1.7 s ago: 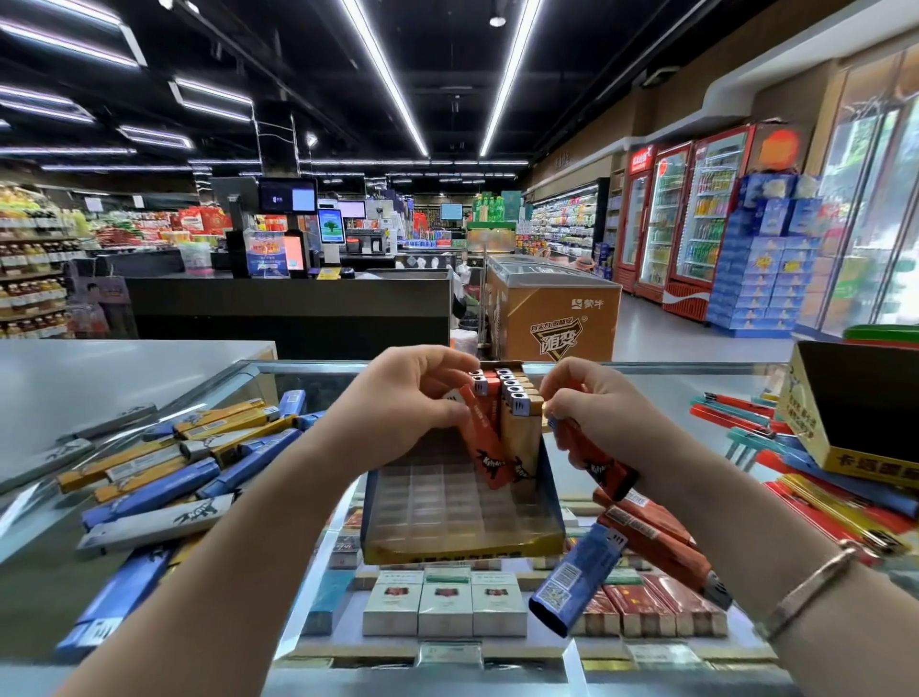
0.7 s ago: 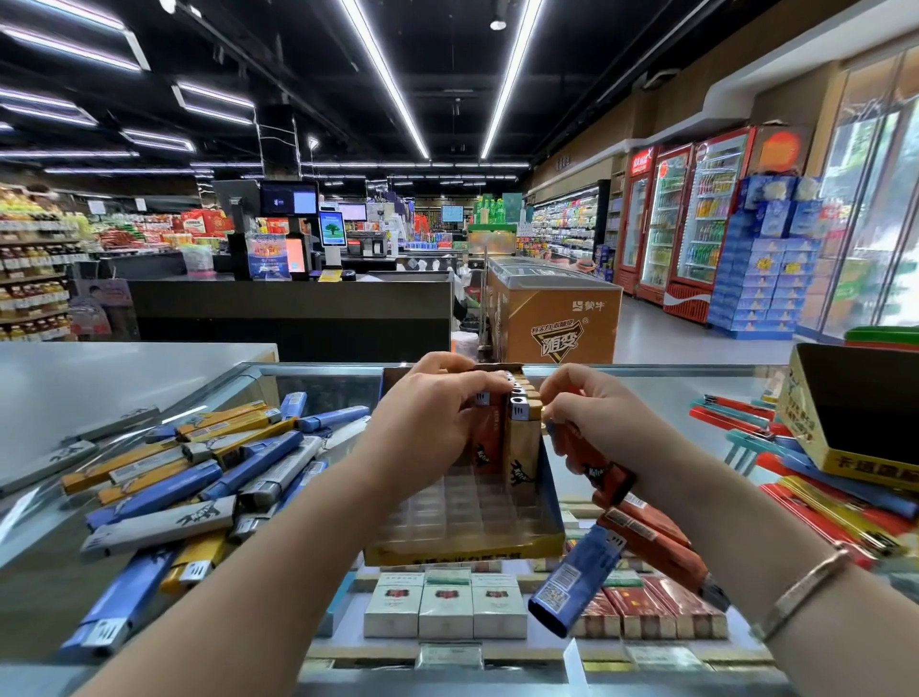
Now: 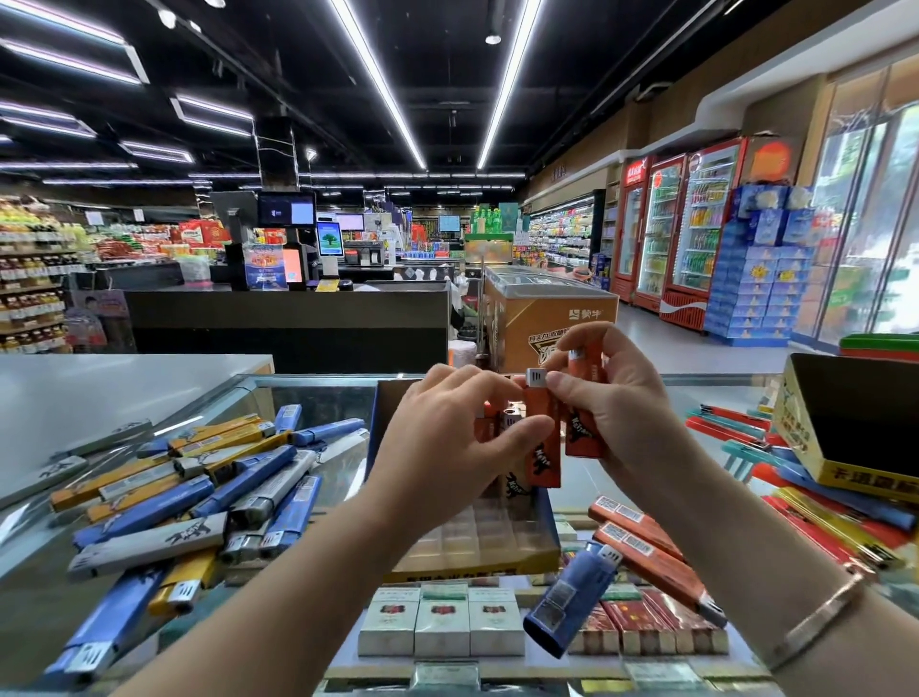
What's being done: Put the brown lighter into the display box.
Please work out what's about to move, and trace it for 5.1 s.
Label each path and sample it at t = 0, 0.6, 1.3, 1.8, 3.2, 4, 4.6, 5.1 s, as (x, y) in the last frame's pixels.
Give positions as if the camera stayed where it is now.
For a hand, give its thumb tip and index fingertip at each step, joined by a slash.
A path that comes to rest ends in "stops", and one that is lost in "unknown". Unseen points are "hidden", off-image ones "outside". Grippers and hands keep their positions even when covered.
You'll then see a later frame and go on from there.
red lighter: (543, 428) (461, 378) (479, 445) (486, 450) hidden hidden hidden hidden
red lighter: (583, 405) (603, 425) (592, 439) (590, 430) (476, 432) (487, 459) stops
red lighter: (639, 526) (639, 526) (639, 526) (639, 526) (639, 526) (639, 526) (639, 526) (607, 509)
left hand: (558, 423)/(529, 401) (474, 378)/(464, 329) (488, 424)/(489, 404) (498, 420)/(502, 383) (479, 391)/(482, 374) (505, 427)/(505, 403) stops
right hand: (542, 374)/(554, 346) (579, 378)/(571, 374) (566, 387)/(549, 396) (572, 369)/(549, 385) (519, 472)/(503, 391) (519, 472)/(503, 395) (638, 593)/(650, 499) (609, 545)/(610, 513)

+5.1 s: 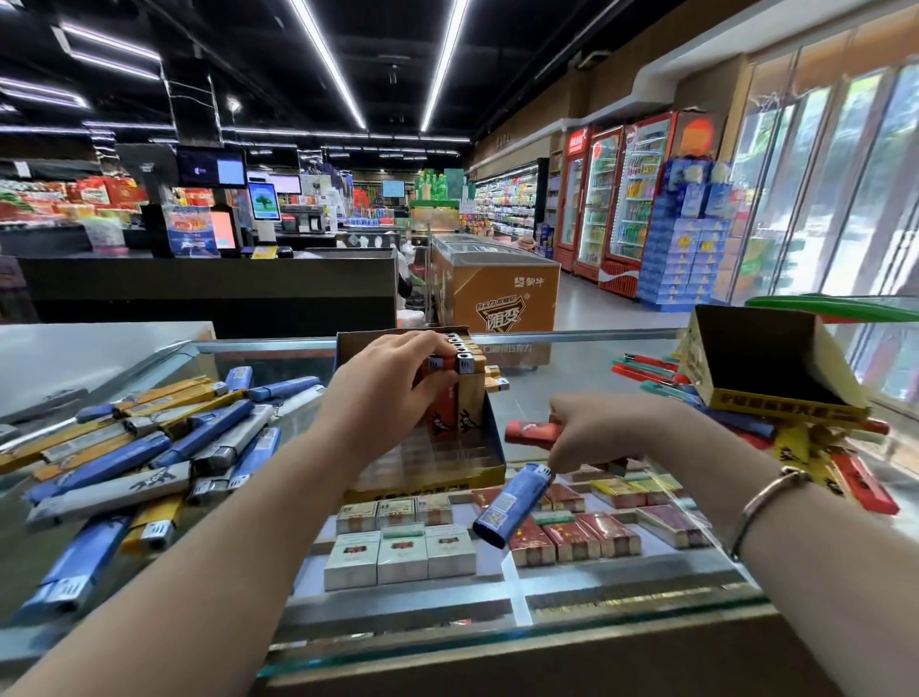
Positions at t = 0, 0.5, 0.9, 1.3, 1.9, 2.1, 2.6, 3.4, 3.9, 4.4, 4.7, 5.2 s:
red lighter: (543, 434) (551, 420) (531, 471) (543, 438) (549, 383) (512, 369) (473, 313) (496, 359) (500, 361) (505, 320) (487, 320) (423, 316)
red lighter: hidden hidden hidden hidden (544, 344) (510, 311) (495, 267) (520, 320) (522, 320) (542, 298) (526, 296) (543, 298)
blue lighter: (513, 504) (513, 504) (506, 514) (517, 478) (490, 385) (468, 356) (386, 310) (405, 341) (402, 359) (401, 345) stops
brown lighter: hidden hidden hidden hidden (563, 412) (519, 391) (487, 351) (510, 389) (511, 389) (514, 360) (505, 361) (520, 359)
left hand: (451, 374)/(453, 345) (451, 373)/(452, 346) (452, 372)/(453, 346) (452, 372)/(451, 346) (461, 331)/(453, 301) (481, 388)/(481, 326) (398, 328)/(404, 305) (409, 350)/(415, 330) (387, 347)/(408, 314) (438, 335)/(436, 288) (490, 354)/(485, 324) (413, 282)/(411, 261)
right hand: (545, 468)/(546, 444) (554, 463)/(531, 421) (532, 498)/(513, 478) (547, 485)/(522, 454) (513, 414)/(514, 383) (472, 358)/(463, 339) (444, 307)/(445, 301) (475, 344)/(485, 332) (476, 344)/(486, 332) (493, 286)/(495, 301) (467, 284)/(462, 306) (495, 292)/(496, 310)

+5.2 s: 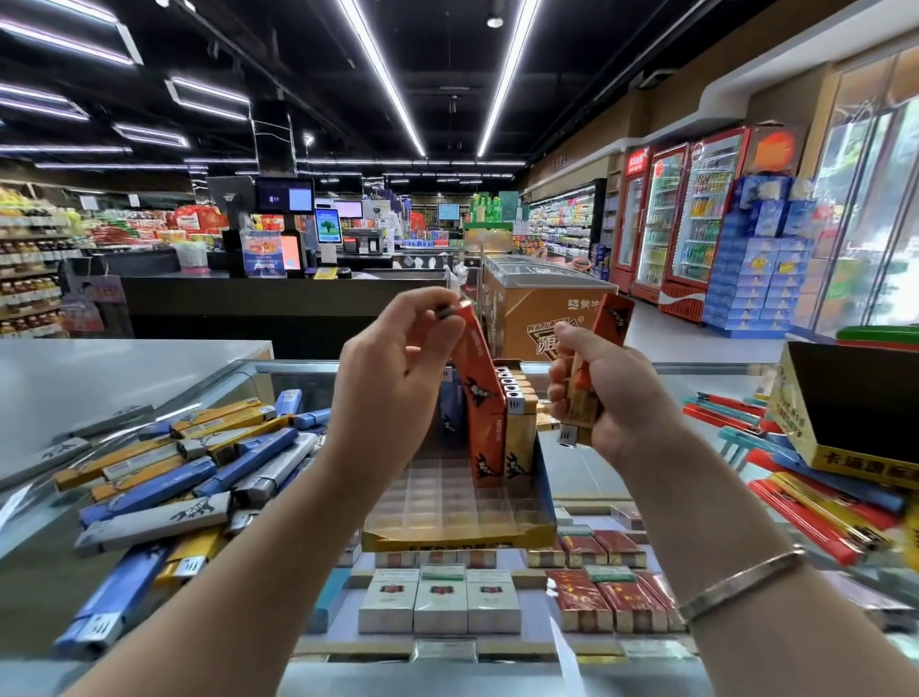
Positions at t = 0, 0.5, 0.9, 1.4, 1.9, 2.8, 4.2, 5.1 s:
red lighter: (472, 356) (486, 436) (490, 440) (493, 446) (497, 453) (497, 453) (497, 453) hidden
red lighter: (607, 333) (603, 348) (605, 350) (592, 338) (588, 338) (595, 379) (478, 310) (488, 442)
brown lighter: (579, 400) (577, 412) (576, 412) (555, 371) (521, 337) (525, 442) stops
left hand: (462, 316)/(461, 293) (498, 395)/(495, 376) (500, 407)/(493, 402) (546, 425)/(555, 360) (503, 334)/(499, 316) (526, 412)/(533, 386) (452, 317)/(456, 288) (498, 419)/(511, 393)
right hand: (551, 325)/(553, 345) (548, 341)/(547, 355) (547, 342)/(547, 359) (540, 322)/(531, 326) (547, 320)/(535, 318) (566, 354)/(547, 363) (523, 313)/(487, 317) (513, 383)/(506, 368)

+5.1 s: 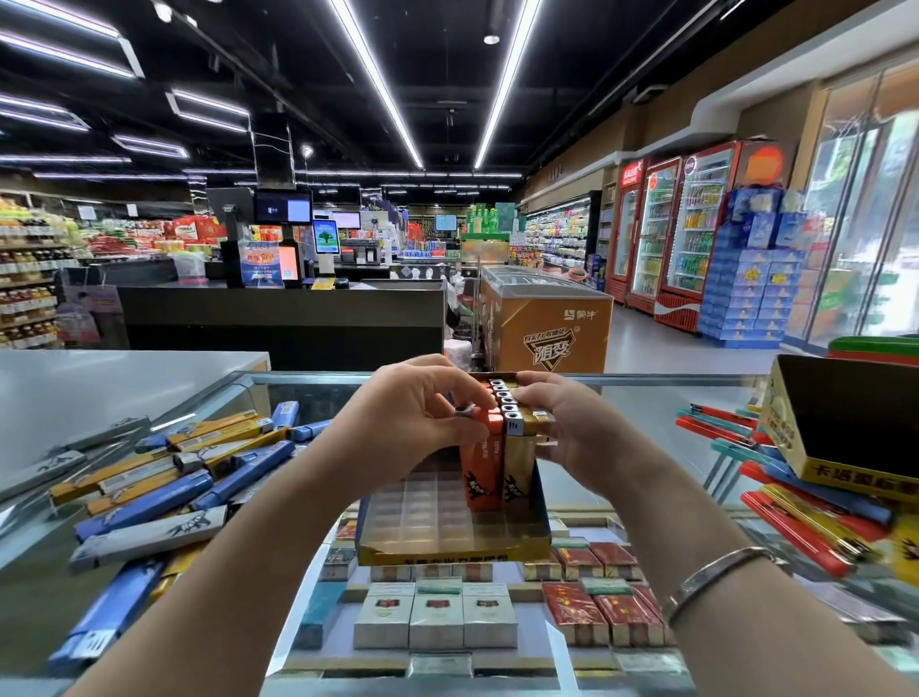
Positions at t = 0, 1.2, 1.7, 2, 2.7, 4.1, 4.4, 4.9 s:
red lighter: (481, 458) (488, 469) (499, 491) stops
brown lighter: hidden hidden (526, 429) (548, 432) (599, 441) (526, 433) (525, 461) (526, 470)
brown lighter: hidden hidden (524, 419) (538, 417) (580, 412) (590, 384) (588, 392) (590, 394)
left hand: (493, 433)/(505, 407) (504, 445)/(512, 385) (486, 441)/(491, 399) (471, 437)/(477, 391) (515, 455)/(500, 374) (540, 420)/(568, 380) (547, 453)/(548, 416) (535, 450)/(547, 414)
right hand: (508, 396)/(501, 381) (514, 389)/(500, 386) (536, 431)/(526, 390) (475, 434)/(472, 434) (551, 433)/(558, 437) (567, 361)/(564, 384) (567, 368)/(562, 390) (566, 369)/(560, 389)

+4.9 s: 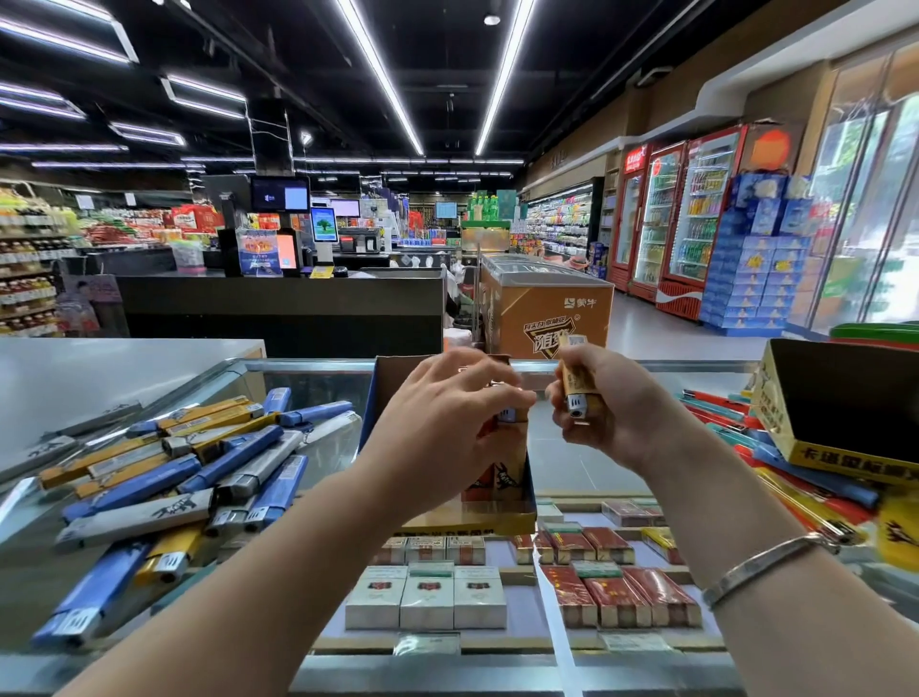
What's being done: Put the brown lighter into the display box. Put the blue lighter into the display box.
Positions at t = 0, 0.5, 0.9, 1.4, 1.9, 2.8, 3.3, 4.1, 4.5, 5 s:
brown lighter: (577, 378) (541, 410) (521, 403) (506, 450) (511, 454) (513, 456) (550, 457) stops
lighter display box: (451, 503) (451, 503) (451, 503) (451, 503) (451, 503) (451, 503) (451, 503) (488, 466) (458, 471) (458, 471)
left hand: (520, 434)/(533, 398) (545, 422)/(546, 384) (510, 378)/(512, 351) (516, 414)/(527, 389) (530, 422)/(523, 400) (525, 439)/(523, 384) (540, 446)/(516, 375) (414, 420)/(428, 367) (359, 413)/(364, 368) (210, 488)/(204, 451)
right hand: (554, 353)/(548, 374) (511, 367)/(511, 381) (538, 351)/(528, 386) (512, 371)/(505, 392) (510, 372)/(504, 393) (508, 370)/(503, 391) (501, 369)/(501, 370) (534, 379)/(521, 394) (536, 327)/(530, 315) (368, 453)/(378, 401)

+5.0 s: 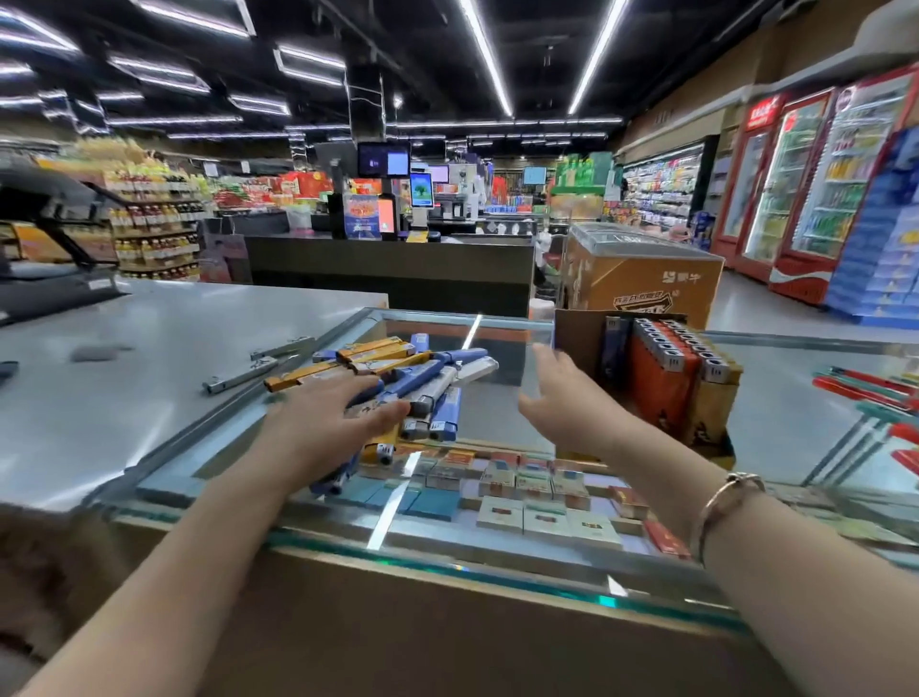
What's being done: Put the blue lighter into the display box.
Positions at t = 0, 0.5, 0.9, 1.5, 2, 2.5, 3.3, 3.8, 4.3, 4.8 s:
grey lighter with horse print: (363, 414) (376, 410) (404, 419) (384, 417) (363, 414) stops
bunch of blue and grey lighters: (414, 379) (414, 379) (414, 379) (452, 372) (482, 366) (453, 318) (489, 315) (509, 333) (517, 331) (525, 325)
blue lighter: (447, 414) (447, 414) (447, 414) hidden hidden hidden (523, 343) (568, 272) (601, 339) (601, 351)
left hand: (413, 398)/(383, 375) (415, 469)/(391, 380) (425, 429)/(417, 372) (494, 401)/(451, 356) (471, 393)/(474, 351) (451, 340)/(451, 293) (526, 268)/(505, 273) (546, 293)/(530, 288) (546, 350)/(525, 316) (541, 356)/(540, 313)
right hand: (519, 390)/(524, 347) (534, 404)/(507, 361) (526, 407)/(493, 364) (519, 408)/(491, 366) (520, 414)/(489, 368) (510, 408)/(491, 366) (503, 363)/(505, 314) (584, 302)/(576, 276) (598, 301)/(594, 298) (574, 329)/(591, 320)

